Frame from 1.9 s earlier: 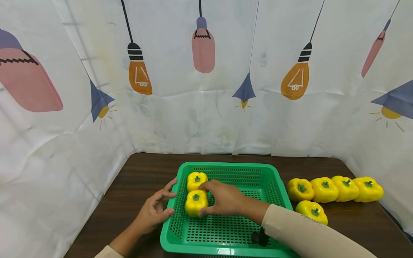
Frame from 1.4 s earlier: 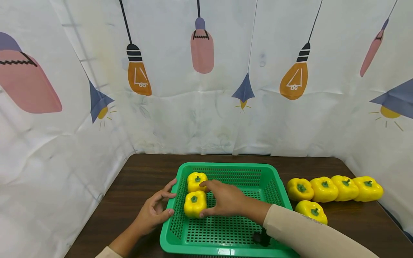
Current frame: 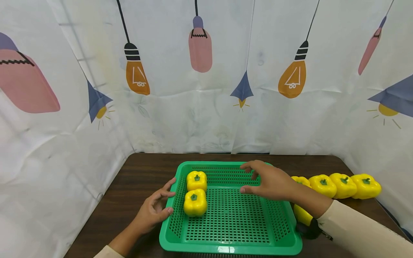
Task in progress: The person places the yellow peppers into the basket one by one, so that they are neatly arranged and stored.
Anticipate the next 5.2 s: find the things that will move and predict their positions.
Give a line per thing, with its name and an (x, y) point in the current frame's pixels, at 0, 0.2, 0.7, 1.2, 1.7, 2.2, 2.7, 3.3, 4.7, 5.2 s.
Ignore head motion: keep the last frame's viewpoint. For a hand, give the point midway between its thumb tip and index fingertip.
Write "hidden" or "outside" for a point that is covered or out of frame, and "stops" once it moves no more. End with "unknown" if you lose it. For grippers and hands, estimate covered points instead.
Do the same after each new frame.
yellow bell pepper: (303, 214) (303, 214) (303, 214) (303, 214) (303, 214) (303, 214) (308, 212) (310, 211) (288, 194) (270, 200)
right hand: (235, 181) (243, 181) (262, 183) (281, 187) (297, 192) (307, 202) (312, 209) (312, 212) (293, 196) (272, 202)

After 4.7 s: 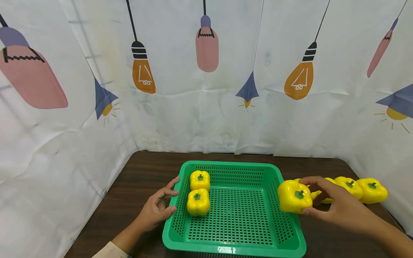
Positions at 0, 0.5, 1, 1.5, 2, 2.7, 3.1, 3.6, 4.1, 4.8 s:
yellow bell pepper: (295, 196) (274, 202) (262, 207) (248, 214) (236, 218) (222, 221) (215, 222) (207, 222) (202, 224) (195, 225)
right hand: (297, 199) (276, 204) (263, 209) (248, 217) (235, 220) (219, 224) (212, 225) (204, 226) (199, 227) (191, 228)

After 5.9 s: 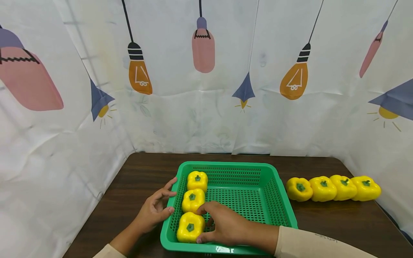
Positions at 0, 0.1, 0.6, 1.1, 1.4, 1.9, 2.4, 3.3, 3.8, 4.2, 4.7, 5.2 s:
right hand: (189, 230) (189, 231) (190, 229) (198, 224) (210, 221) (228, 212) (254, 202) (294, 185) (314, 176) (327, 173) (339, 171) (351, 171)

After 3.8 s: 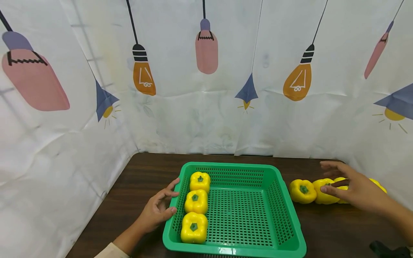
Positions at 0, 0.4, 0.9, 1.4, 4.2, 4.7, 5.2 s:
yellow bell pepper: (379, 186) (379, 186) (379, 186) (379, 186) hidden hidden (372, 166)
right hand: (318, 178) (331, 175) (344, 173) (356, 174) unknown

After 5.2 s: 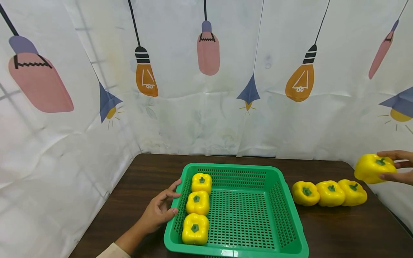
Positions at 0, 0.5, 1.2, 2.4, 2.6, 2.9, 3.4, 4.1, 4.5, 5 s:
yellow bell pepper: (374, 168) (360, 166) (337, 165) (303, 164) (299, 164) (292, 165) (282, 166) (269, 170) (263, 171) (256, 174)
right hand: (373, 165) (362, 162) (336, 163) (303, 161) (298, 161) (290, 163) (280, 164) (266, 168) (260, 170) (251, 173)

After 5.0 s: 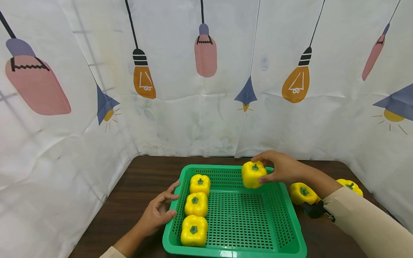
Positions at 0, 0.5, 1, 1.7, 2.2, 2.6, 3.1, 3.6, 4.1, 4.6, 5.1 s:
yellow bell pepper: (254, 175) (247, 177) (240, 179) (231, 182) (226, 185) (224, 186) (221, 189) stops
right hand: (249, 174) (241, 177) (235, 179) (226, 183) (220, 185) (217, 187) (215, 189) (214, 189) (224, 182) (243, 176) (266, 174)

